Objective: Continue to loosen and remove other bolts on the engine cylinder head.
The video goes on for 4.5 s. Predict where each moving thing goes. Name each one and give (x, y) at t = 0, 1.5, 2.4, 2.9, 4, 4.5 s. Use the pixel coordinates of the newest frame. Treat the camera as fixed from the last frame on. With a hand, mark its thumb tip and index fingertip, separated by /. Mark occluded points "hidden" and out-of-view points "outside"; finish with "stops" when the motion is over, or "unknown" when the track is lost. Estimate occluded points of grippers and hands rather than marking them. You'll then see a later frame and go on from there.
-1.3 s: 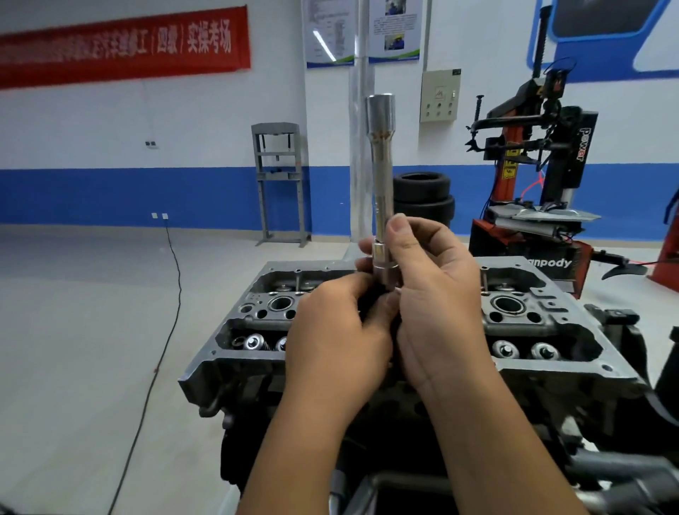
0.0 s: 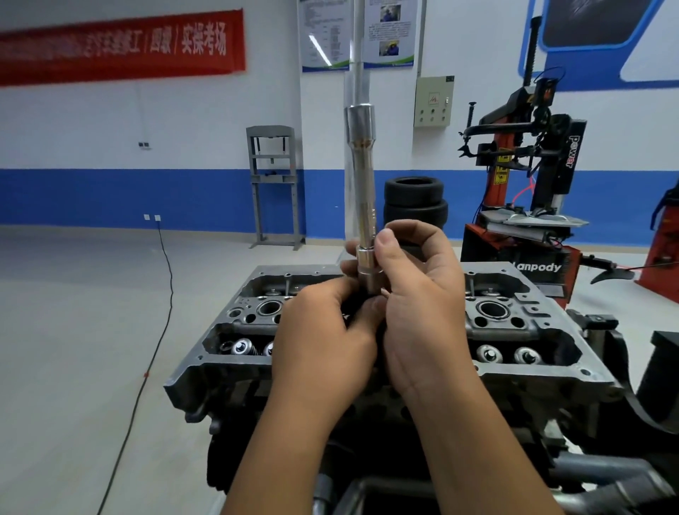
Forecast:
chrome socket extension bar with bit: (365, 212) (375, 211) (378, 210) (380, 209) (367, 209) (356, 211)
right hand: (373, 235)/(382, 234) (383, 226)/(387, 235) (353, 238)/(369, 232) (366, 236)/(374, 234) (359, 233)/(363, 238) (355, 235)/(365, 240)

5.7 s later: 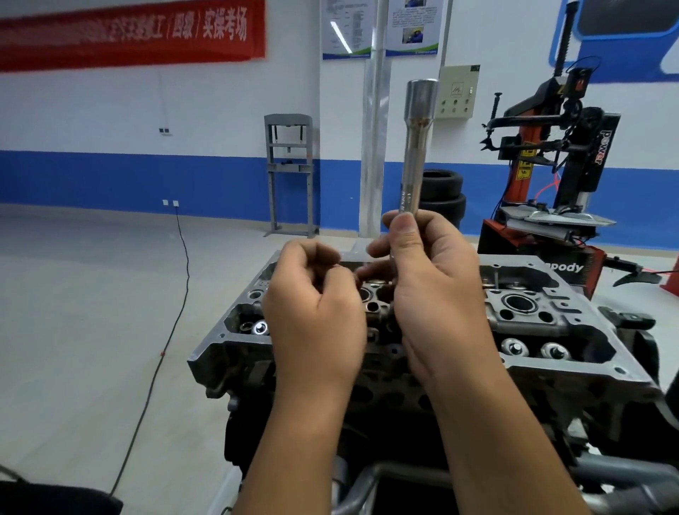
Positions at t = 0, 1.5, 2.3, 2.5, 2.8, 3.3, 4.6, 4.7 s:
chrome socket extension bar with bit: (411, 191) hidden hidden hidden hidden hidden (519, 311) (401, 284)
left hand: (339, 268)/(346, 257) (584, 290)/(583, 293) unknown

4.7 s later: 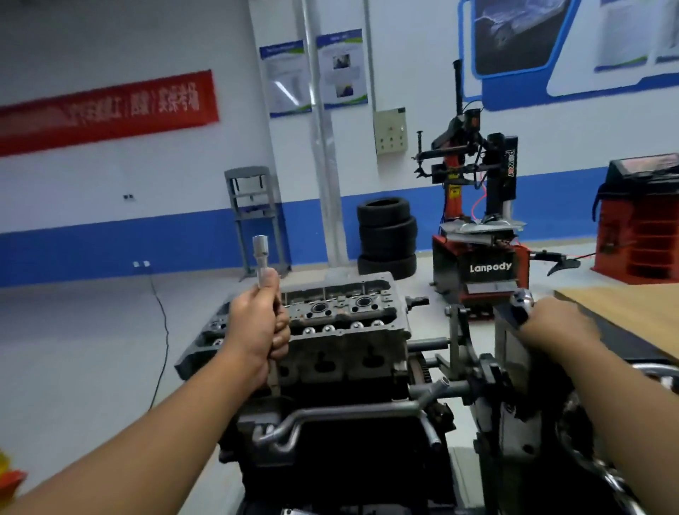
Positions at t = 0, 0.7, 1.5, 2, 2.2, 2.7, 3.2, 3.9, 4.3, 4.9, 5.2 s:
chrome socket extension bar with bit: (267, 303) (134, 284) (176, 289) (181, 287) (180, 284) (185, 288) (174, 288) (183, 270) (163, 271) stops
red-handled ratchet wrench: (525, 305) (292, 351) (282, 334) (217, 292) (209, 283) (209, 227) (213, 221) (249, 235) (220, 224) (173, 226) (198, 239)
left hand: (271, 271)/(277, 303) (131, 279)/(156, 303) (180, 282)/(183, 282) (195, 296)/(189, 293) (197, 298)/(187, 298) (199, 299)/(188, 301) (192, 267)/(185, 274) (206, 248)/(191, 272) (189, 252)/(178, 277) (189, 261)/(176, 277) (189, 266)/(187, 271)
right hand: (530, 328)/(541, 330) (250, 265)/(252, 283) (241, 266)/(237, 285) (168, 227)/(164, 228) (153, 227)/(151, 228) (154, 226)/(155, 233) (148, 238)/(155, 250) (261, 244)/(272, 233) (236, 218)/(247, 222) (201, 230)/(207, 232) (185, 256)/(184, 250)

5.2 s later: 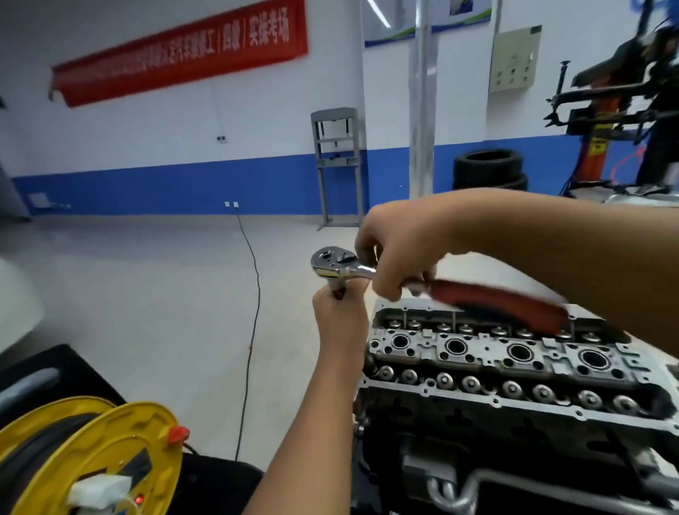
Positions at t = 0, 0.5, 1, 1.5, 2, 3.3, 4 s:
chrome socket extension bar with bit: (338, 292) (350, 292) (360, 290) (353, 282) (343, 286) (351, 298) (345, 298)
red-handled ratchet wrench: (435, 290) (444, 317) (453, 322) (445, 250) (433, 167) (537, 329) (537, 329)
left hand: (368, 286)/(372, 297) (373, 289)/(373, 301) (385, 297)/(385, 305) (378, 278)/(373, 293) (357, 269)/(359, 293) (361, 315)/(361, 310) (361, 331)/(364, 321)
right hand: (393, 295)/(387, 283) (415, 317)/(400, 301) (420, 320)/(409, 302) (371, 262)/(343, 235) (414, 174)/(395, 135) (342, 313)/(344, 311) (349, 306)/(336, 311)

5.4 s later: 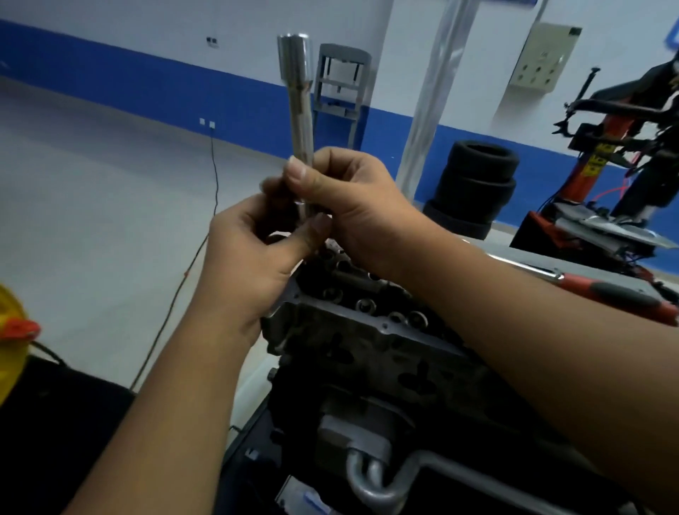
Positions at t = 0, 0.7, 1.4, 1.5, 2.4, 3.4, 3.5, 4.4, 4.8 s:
left hand: (322, 211)/(318, 194) (301, 202)/(307, 183) (298, 212)/(320, 188) (313, 217)/(318, 195) (320, 220)/(318, 188) (332, 211)/(319, 190) (308, 210)/(326, 182) (306, 210)/(330, 196) (307, 215)/(328, 202)
right hand: (284, 176)/(294, 188) (286, 175)/(290, 182) (301, 149)/(283, 176) (297, 152)/(281, 177) (294, 160)/(297, 174) (302, 160)/(300, 174) (304, 157)/(294, 174) (302, 164)/(285, 177) (302, 159)/(293, 180)

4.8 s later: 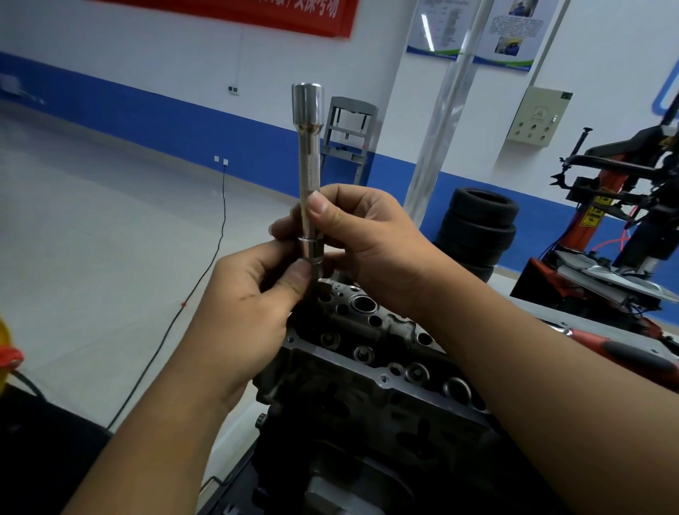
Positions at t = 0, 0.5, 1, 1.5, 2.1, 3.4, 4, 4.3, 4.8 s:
left hand: (309, 257)/(331, 246) (308, 257)/(326, 248) (319, 267)/(318, 247) (316, 260)/(318, 246) (303, 254)/(311, 234) (316, 244)/(326, 236) (305, 246)/(329, 235) (322, 237)/(326, 239) (313, 242)/(329, 233)
right hand: (308, 204)/(297, 223) (304, 209)/(290, 226) (303, 212)/(291, 226) (301, 218)/(300, 225) (300, 220)/(297, 228) (292, 231)/(295, 235) (286, 234)/(308, 240) (292, 225)/(299, 232) (300, 216)/(306, 228)

